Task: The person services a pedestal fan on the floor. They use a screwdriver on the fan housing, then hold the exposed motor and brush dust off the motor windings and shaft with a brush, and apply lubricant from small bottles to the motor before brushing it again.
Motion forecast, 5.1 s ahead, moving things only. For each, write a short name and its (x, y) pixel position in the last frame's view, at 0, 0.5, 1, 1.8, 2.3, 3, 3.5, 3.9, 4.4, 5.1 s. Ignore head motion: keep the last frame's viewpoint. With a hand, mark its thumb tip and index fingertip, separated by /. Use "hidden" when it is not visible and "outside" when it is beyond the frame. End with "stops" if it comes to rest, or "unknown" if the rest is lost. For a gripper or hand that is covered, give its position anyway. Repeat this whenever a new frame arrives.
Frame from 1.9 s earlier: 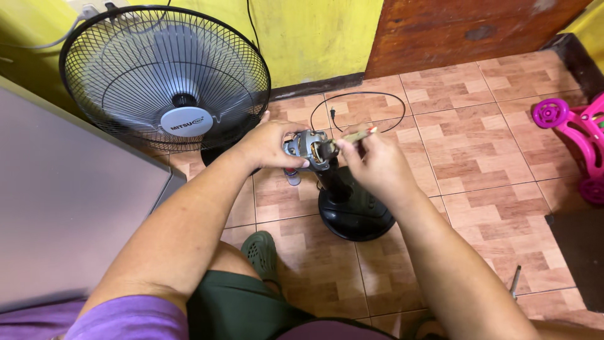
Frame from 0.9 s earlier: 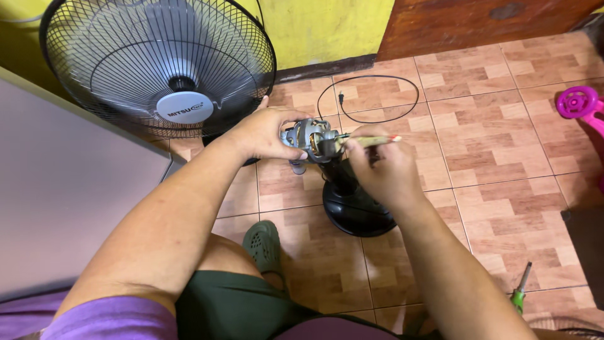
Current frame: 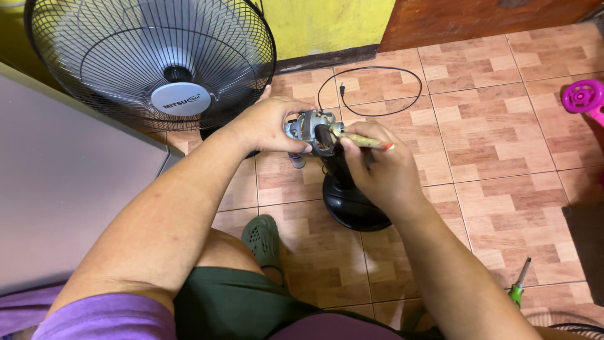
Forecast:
black pedestal fan with exposed motor: (339, 172) (338, 172) (335, 172) (339, 172) (342, 162) (392, 118) (411, 138) (412, 141) (413, 145) (374, 164)
wooden-handled paintbrush: (353, 140) (377, 125) (345, 140) (397, 131) (344, 159) (401, 133) (409, 141) (411, 141) (413, 139) (379, 145)
left hand: (304, 153)/(314, 115) (295, 152)/(307, 111) (294, 152)/(305, 111) (294, 154)/(305, 113) (305, 147)/(302, 109) (286, 158)/(274, 43) (304, 179)/(280, 52) (319, 160)/(299, 46) (313, 148)/(297, 44) (373, 138)/(358, 110)
right hand: (345, 142)/(348, 137) (364, 126)/(373, 117) (333, 145)/(337, 139) (373, 132)/(371, 139) (323, 174)/(336, 147) (371, 135)/(383, 90) (377, 157)/(394, 112) (378, 156)/(391, 119) (377, 155)/(395, 123) (347, 168)/(368, 122)

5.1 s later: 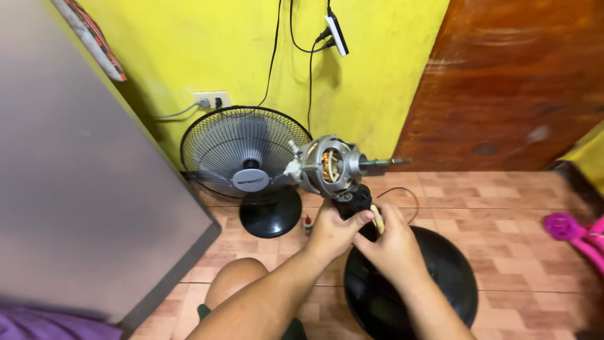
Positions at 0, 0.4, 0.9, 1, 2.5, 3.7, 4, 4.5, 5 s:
black pedestal fan with exposed motor: (373, 231) (361, 255) (366, 264) (363, 265) (352, 255) (341, 234) (337, 231) (342, 246) (369, 272)
wooden-handled paintbrush: (377, 219) (546, 266) (520, 177) (481, 175) (419, 160) (348, 108) (335, 113) (402, 129) (522, 205)
left hand: (372, 213)/(364, 197) (389, 227)/(372, 200) (399, 240)/(386, 212) (399, 242)/(387, 212) (384, 233)/(366, 199) (369, 205)/(352, 181) (365, 203)/(348, 180) (374, 212)/(364, 185) (416, 252)/(402, 221)
right hand: (355, 233)/(370, 204) (526, 268)/(511, 260) (480, 184)/(493, 168) (450, 178)/(457, 163) (394, 172)/(404, 135) (340, 131)/(338, 96) (333, 129)/(331, 97) (393, 144)/(403, 110) (501, 208)/(535, 180)

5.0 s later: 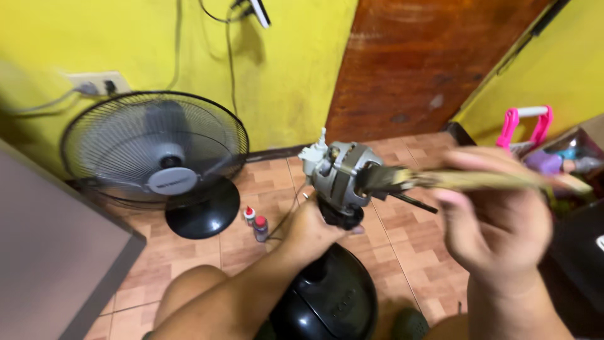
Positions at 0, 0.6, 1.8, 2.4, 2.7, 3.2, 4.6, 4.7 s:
wooden-handled paintbrush: (462, 180) (450, 140) (386, 157) (382, 159) (388, 152) (389, 154) (433, 136) (422, 149)
left hand: (363, 230)/(346, 201) (349, 222)/(343, 204) (344, 227)/(341, 213) (344, 228)/(341, 217) (343, 227)/(341, 215) (343, 227)/(340, 214) (339, 221)/(337, 209) (339, 221)/(337, 209)
right hand: (445, 185)/(472, 156) (428, 145)/(449, 124) (365, 161)/(385, 140) (366, 165)/(378, 144) (374, 160)/(388, 141) (367, 162)/(384, 141) (420, 140)/(436, 123) (405, 158)/(415, 138)

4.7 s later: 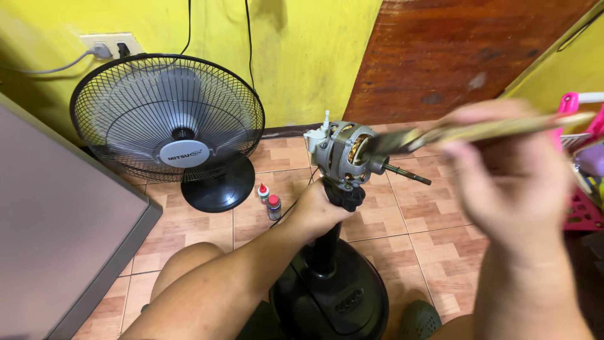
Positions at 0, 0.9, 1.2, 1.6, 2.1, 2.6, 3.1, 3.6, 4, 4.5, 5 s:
black pedestal fan with exposed motor: (327, 238) (343, 235) (347, 244) (343, 244) (339, 247) (338, 247) (336, 247) (336, 244) (336, 236) (344, 231) (347, 236)
wooden-handled paintbrush: (472, 131) (415, 147) (387, 173) (400, 166) (391, 165) (387, 163) (413, 157) (387, 165) (454, 142) (445, 144) (455, 161)
left hand: (357, 208)/(355, 194) (366, 194)/(362, 185) (376, 208)/(369, 202) (372, 210)/(365, 204) (367, 212)/(359, 202) (364, 213)/(357, 200) (360, 214)/(357, 204) (359, 214)/(357, 200) (350, 209)/(346, 201) (364, 209)/(363, 195) (370, 212)/(367, 193)
right hand: (447, 141)/(465, 117) (398, 150)/(413, 137) (375, 165)/(391, 159) (383, 156)/(396, 157) (377, 157)/(388, 157) (375, 161)/(384, 158) (400, 151)/(406, 153) (374, 164)/(385, 167) (441, 140)/(450, 133) (440, 147)/(458, 135) (440, 161)/(458, 149)

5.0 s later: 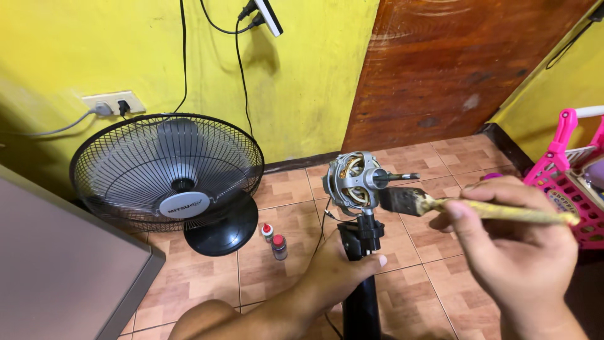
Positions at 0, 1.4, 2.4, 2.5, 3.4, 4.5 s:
black pedestal fan with exposed motor: (361, 285) (347, 294) (344, 276) (347, 269) (371, 292) (369, 295)
wooden-handled paintbrush: (472, 208) (400, 219) (446, 189) (448, 189) (437, 220) (430, 210)
left hand: (383, 258)/(377, 235) (377, 262)/(362, 240) (360, 236)/(358, 227) (363, 228)/(358, 217) (389, 263)/(385, 250) (386, 266)/(383, 257)
right hand: (455, 208)/(473, 195) (388, 215)/(397, 212) (433, 193)/(444, 182) (434, 193)/(446, 181) (421, 230)/(438, 217) (418, 221)/(433, 206)

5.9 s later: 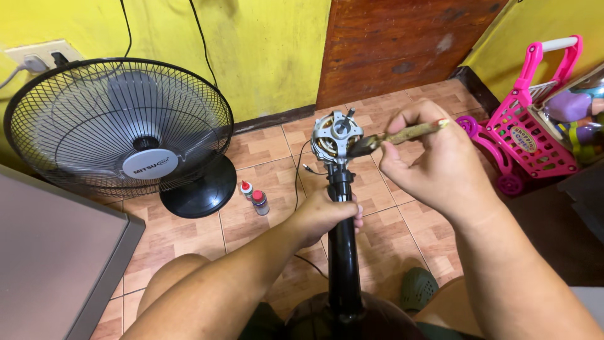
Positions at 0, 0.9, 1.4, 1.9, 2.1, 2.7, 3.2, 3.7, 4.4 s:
black pedestal fan with exposed motor: (342, 232) (342, 231) (343, 231) (342, 232) (342, 232) (343, 233) (343, 233) (343, 232) (334, 204)
wooden-handled paintbrush: (396, 138) (407, 139) (404, 147) (391, 150) (385, 151) (391, 143) (409, 140) (412, 143) (440, 119)
left hand: (358, 208)/(357, 205) (357, 206)/(358, 203) (357, 206)/(357, 201) (357, 207)/(357, 202) (358, 208)/(357, 205) (360, 209)/(358, 207) (358, 206)/(358, 203) (358, 207)/(358, 206) (351, 171)/(346, 158)
right hand: (382, 150)/(395, 133) (388, 154)/(402, 135) (389, 158)/(407, 137) (381, 158)/(397, 147) (375, 160)/(390, 148) (380, 154)/(395, 137) (390, 150)/(409, 133) (393, 153)/(411, 136) (423, 128)/(447, 111)

